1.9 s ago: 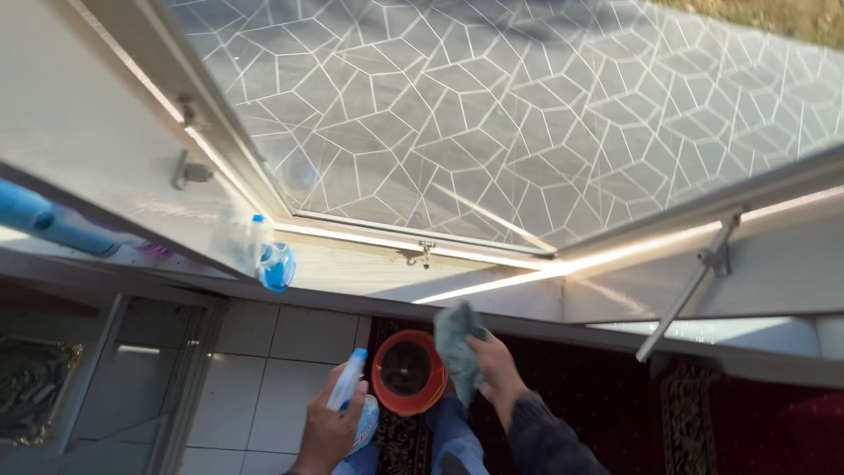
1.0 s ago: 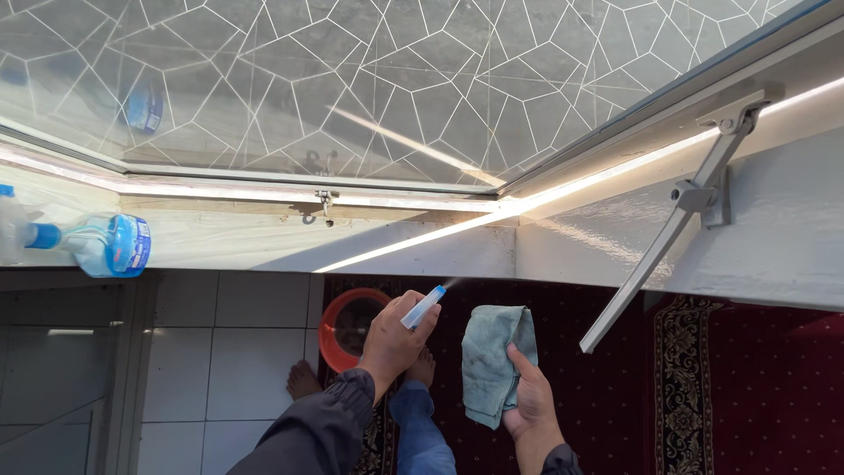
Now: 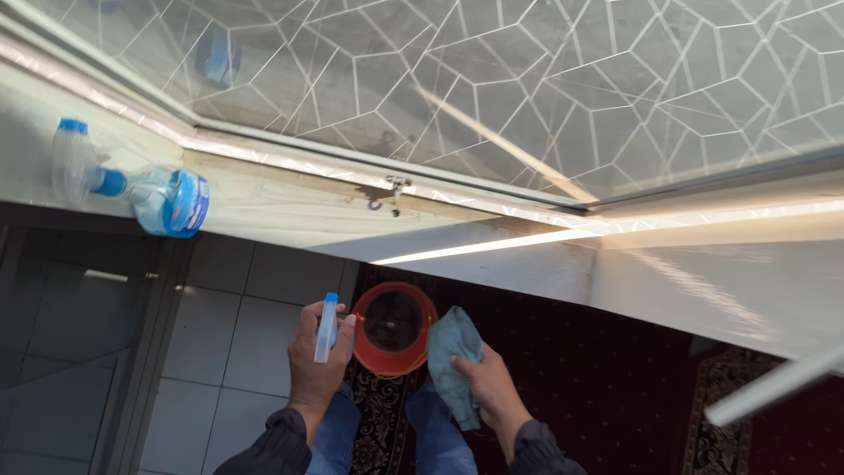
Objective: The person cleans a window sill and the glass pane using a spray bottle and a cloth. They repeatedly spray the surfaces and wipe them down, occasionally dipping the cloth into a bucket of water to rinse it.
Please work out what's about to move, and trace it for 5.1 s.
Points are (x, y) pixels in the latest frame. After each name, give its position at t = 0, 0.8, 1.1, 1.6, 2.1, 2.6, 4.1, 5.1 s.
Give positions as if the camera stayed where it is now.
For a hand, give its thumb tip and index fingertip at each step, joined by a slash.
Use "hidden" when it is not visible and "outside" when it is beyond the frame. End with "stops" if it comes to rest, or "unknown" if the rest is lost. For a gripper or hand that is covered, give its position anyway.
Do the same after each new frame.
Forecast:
clear spray bottle with blue nozzle: (327, 338) (300, 367) (303, 360) (306, 364) (329, 365) (344, 317) (285, 344) (290, 347)
grey-green cloth: (454, 363) (382, 323) (386, 335) (398, 340) (503, 315) (547, 262) (522, 238) (421, 217)
left hand: (352, 321)/(338, 310) (319, 353)/(310, 345) (321, 347)/(313, 339) (323, 351)/(315, 342) (347, 352)/(337, 344) (366, 302)/(353, 290) (307, 324)/(298, 317) (313, 329)/(303, 323)
right hand: (453, 358)/(452, 339) (377, 333)/(383, 321) (390, 333)/(393, 320) (400, 339)/(399, 333) (514, 326)/(512, 301) (535, 265)/(565, 232) (516, 233)/(528, 225) (421, 206)/(431, 204)

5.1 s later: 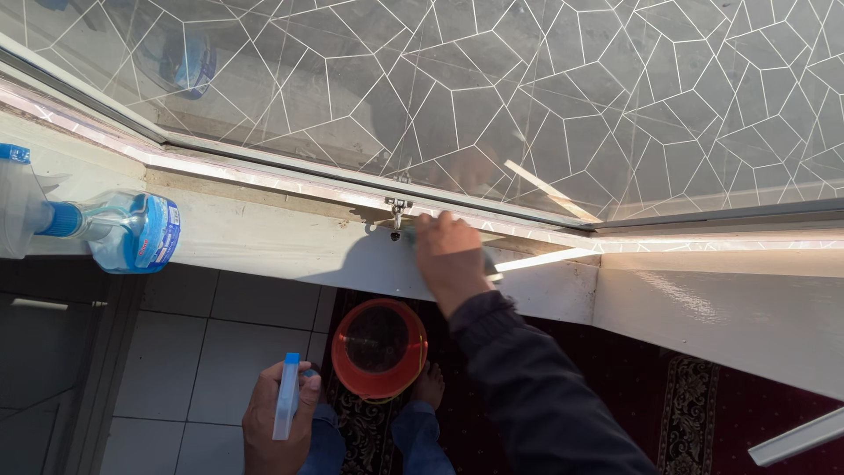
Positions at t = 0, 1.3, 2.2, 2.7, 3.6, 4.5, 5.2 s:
clear spray bottle with blue nozzle: (289, 398) (275, 394) (173, 404) (178, 408) (170, 402) (194, 380) (226, 392)
grey-green cloth: (425, 243) (503, 289) (337, 227) (138, 175) (290, 211) (198, 197) (254, 203)
left hand: (314, 377)/(300, 368) (299, 374)/(287, 364) (197, 379)/(185, 368) (202, 385)/(191, 378) (194, 379)/(182, 367) (208, 362)/(202, 348) (236, 375)/(232, 368)
right hand: (426, 232)/(434, 228) (504, 297)/(520, 261) (344, 227)/(352, 207) (160, 179)/(147, 167) (308, 217)/(295, 190) (203, 198)/(197, 178) (258, 205)/(249, 184)

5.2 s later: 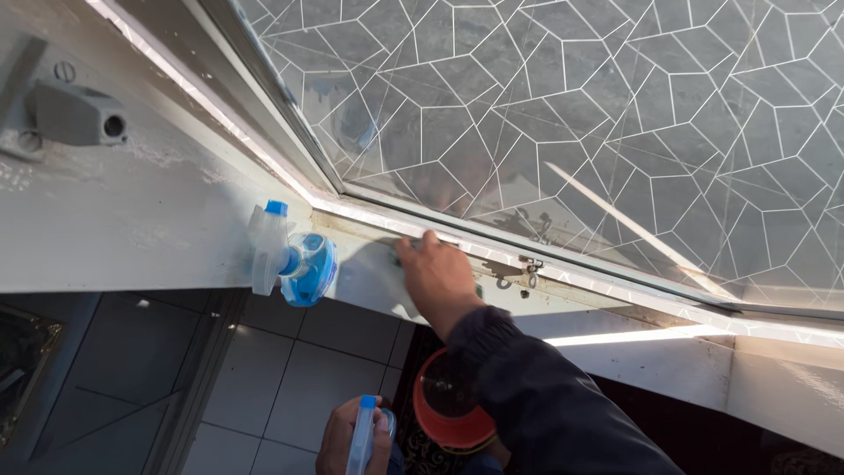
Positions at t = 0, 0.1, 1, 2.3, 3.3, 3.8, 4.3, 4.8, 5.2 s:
clear spray bottle with blue nozzle: (367, 435) (357, 441) (388, 452) (397, 464) (390, 467) (445, 412) (463, 304) (455, 303) (453, 301)
grey-green cloth: (409, 257) (368, 244) (551, 303) (429, 261) (497, 305) (613, 366) (646, 345) (605, 337) (666, 328)
left hand: (376, 419)/(371, 411) (374, 426)/(366, 417) (403, 439)/(397, 427) (414, 448)/(405, 438) (406, 449)/(397, 441) (460, 407)/(440, 384) (486, 298)/(458, 275) (485, 317)/(438, 274) (476, 333)/(427, 292)
right hand: (414, 260)/(405, 240) (375, 250)/(368, 236) (559, 310)/(553, 284) (443, 280)/(439, 260) (506, 303)/(497, 279) (627, 362)/(620, 351) (664, 367)/(669, 347) (615, 342)/(638, 306) (679, 348)/(685, 330)

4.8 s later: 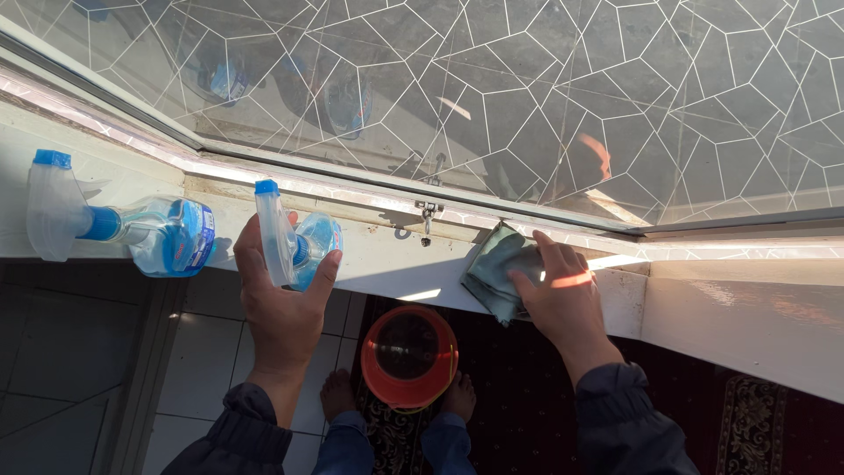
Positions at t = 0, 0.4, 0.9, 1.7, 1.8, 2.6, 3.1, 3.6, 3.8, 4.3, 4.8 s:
clear spray bottle with blue nozzle: (297, 245) (298, 244) (299, 247) (283, 252) (273, 267) (217, 291) (210, 289) (189, 296) (194, 297) (161, 283) (152, 266)
grey-green cloth: (504, 272) (561, 256) (550, 260) (563, 262) (525, 256) (419, 250) (358, 231) (324, 223) (251, 207) (181, 190) (187, 185)
left hand: (337, 258)/(271, 214) (332, 277)/(262, 236) (330, 266)/(270, 227) (311, 273)/(282, 240) (300, 281)/(268, 250) (247, 306)/(210, 278) (233, 309)/(198, 279) (213, 310)/(180, 279) (216, 311)/(182, 279) (190, 302)/(140, 272) (183, 288)/(142, 255)
right hand: (512, 276)/(537, 236) (573, 274)/(581, 255) (568, 275)/(554, 245) (569, 277)/(562, 246) (531, 275)/(521, 241) (399, 277)/(388, 246) (391, 249)/(374, 223) (346, 227)/(337, 208) (274, 205)/(264, 195) (208, 191)/(184, 170) (221, 191)/(208, 182)

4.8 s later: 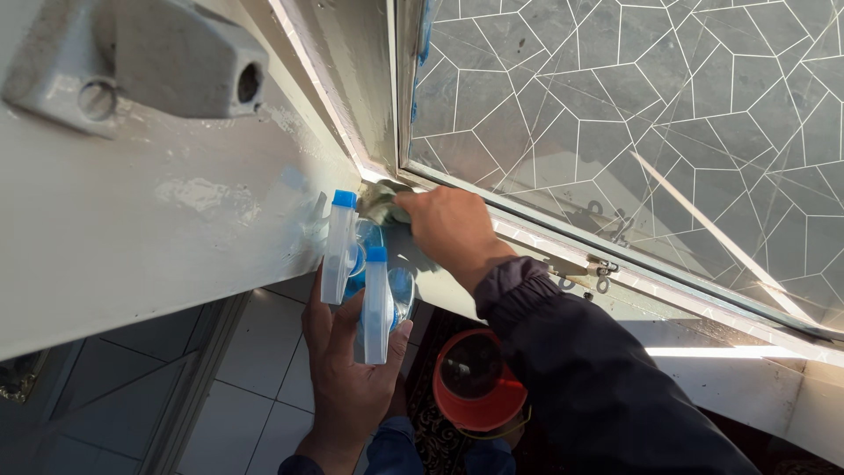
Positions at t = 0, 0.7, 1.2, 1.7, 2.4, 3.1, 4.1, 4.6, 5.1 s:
clear spray bottle with blue nozzle: (384, 301) (384, 306) (381, 300) (386, 306) (399, 350) (485, 324) (478, 303) stops
grey-green cloth: (382, 205) (375, 207) (511, 265) (452, 247) (576, 282) (621, 296) (635, 343) (630, 302) (607, 310)
left hand: (406, 328)/(381, 290) (408, 332)/(378, 294) (408, 328)/(377, 291) (411, 333)/(381, 298) (426, 357)/(364, 320) (503, 338)/(478, 299) (505, 326)/(465, 286) stops
right hand: (417, 218)/(401, 203) (390, 204)/(382, 192) (517, 260)/(526, 257) (463, 243)/(473, 237) (595, 317)/(601, 297) (627, 317)/(630, 287) (616, 388)/(629, 363) (641, 332)/(653, 292) (598, 315)/(612, 287)

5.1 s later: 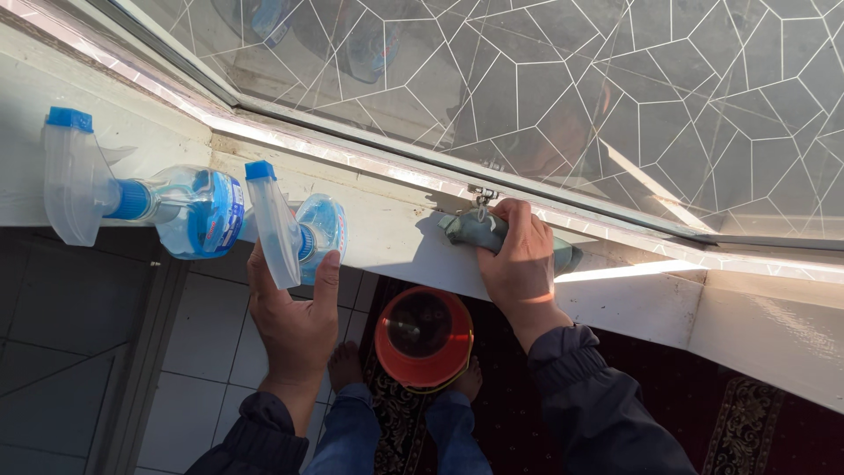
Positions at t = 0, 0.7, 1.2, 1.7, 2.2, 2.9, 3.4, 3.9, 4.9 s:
clear spray bottle with blue nozzle: (299, 235) (315, 232) (307, 237) (310, 236) (308, 232) (306, 251) (347, 464) outside outside
grey-green cloth: (485, 234) (488, 223) (502, 237) (520, 244) (499, 238) (608, 303) outside outside (496, 458)
left hand: (335, 255)/(280, 216) (348, 253)/(292, 216) (349, 253)/(292, 218) (349, 253)/(294, 217) (344, 253)/(300, 212) (342, 270)/(302, 230) outside/(347, 441) outside outside
right hand: (477, 241)/(488, 208) (487, 235)/(508, 198) (506, 249)/(517, 214) (547, 265)/(532, 228) (516, 258)/(501, 220) (594, 318)/(605, 292) (726, 468)/(650, 405) outside (516, 426)/(498, 419)

